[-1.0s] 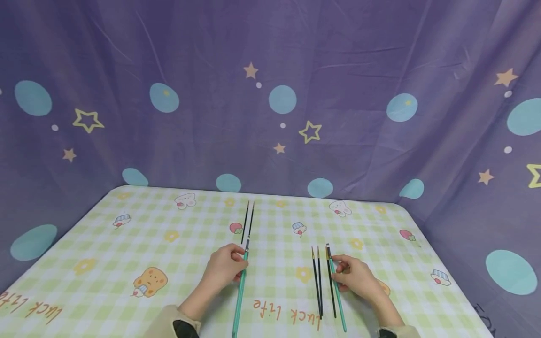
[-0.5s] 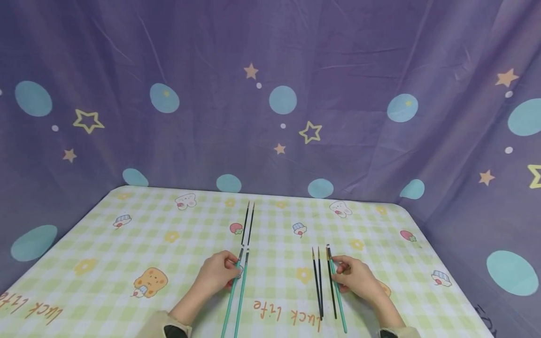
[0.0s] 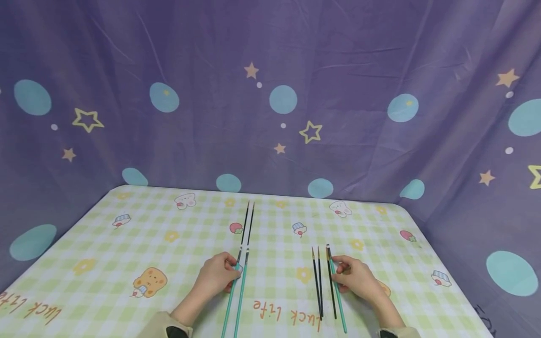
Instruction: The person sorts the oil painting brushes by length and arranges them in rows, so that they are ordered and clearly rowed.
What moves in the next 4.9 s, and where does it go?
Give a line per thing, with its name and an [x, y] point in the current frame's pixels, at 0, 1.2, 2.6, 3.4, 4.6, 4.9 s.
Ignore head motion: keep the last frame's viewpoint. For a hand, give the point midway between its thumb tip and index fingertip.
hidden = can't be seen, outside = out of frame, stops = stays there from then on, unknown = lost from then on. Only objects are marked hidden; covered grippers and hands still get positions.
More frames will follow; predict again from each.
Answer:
thin black paintbrush: [317, 282] [317, 282] [317, 281] [311, 280] [284, 252] [270, 244]
left hand: [233, 269] [240, 262] [308, 269] [306, 268] [282, 236] [268, 227]

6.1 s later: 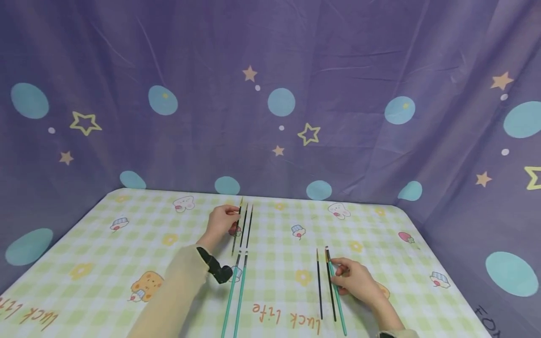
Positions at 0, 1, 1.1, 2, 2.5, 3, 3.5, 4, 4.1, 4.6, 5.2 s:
left hand: [233, 213] [233, 215] [233, 215] [232, 217] [242, 221] [271, 238] [302, 261] [312, 269] stops

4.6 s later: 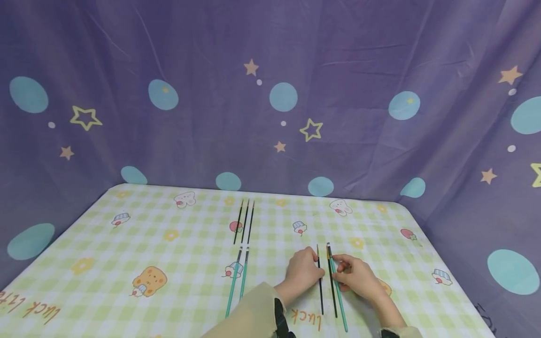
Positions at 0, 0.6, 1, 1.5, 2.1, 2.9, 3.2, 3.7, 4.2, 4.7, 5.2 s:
thin dark blue paintbrush: [320, 280] [317, 277] [313, 276] [309, 271] [276, 241] [239, 224] [233, 221] stops
left hand: [312, 267] [312, 267] [310, 268] [307, 261] [274, 230] [236, 212] [227, 210] [224, 213] stops

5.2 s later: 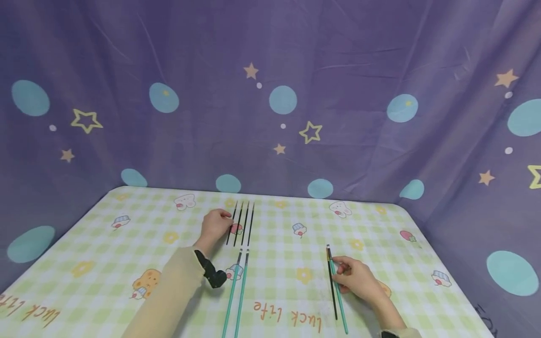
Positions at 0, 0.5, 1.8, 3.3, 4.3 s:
black paintbrush with yellow bristles: [331, 284] [331, 284] [331, 284] [332, 284] [321, 277]
left hand: [224, 219] [238, 221] [306, 268] [324, 277] [317, 274]

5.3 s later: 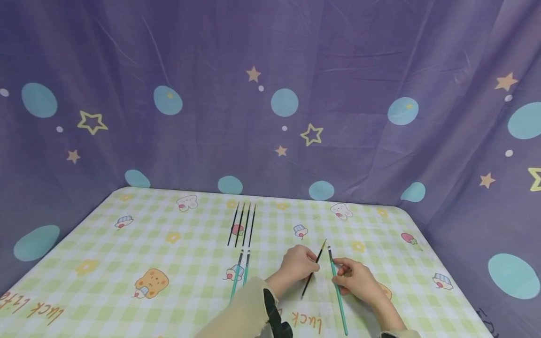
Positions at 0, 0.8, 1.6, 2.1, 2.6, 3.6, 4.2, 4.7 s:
black paintbrush with yellow bristles: [314, 269] [277, 241] [235, 223] [225, 220] stops
long teal paintbrush: [338, 290] [338, 290] [338, 291] [338, 291] [338, 290] [337, 289] [315, 284] [288, 284]
left hand: [311, 264] [275, 233] [230, 217] [219, 217] [219, 218] [218, 219] [216, 223] [216, 224]
right hand: [325, 269] [325, 269] [325, 269] [325, 269] [325, 269] [324, 268] [304, 263] [280, 264]

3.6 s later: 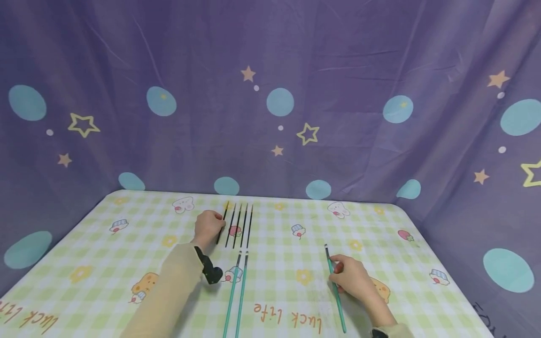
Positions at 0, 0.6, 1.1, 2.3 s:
long teal paintbrush: [336, 288] [314, 284] [287, 285] hidden
right hand: [323, 267] [302, 263] [279, 264] unknown

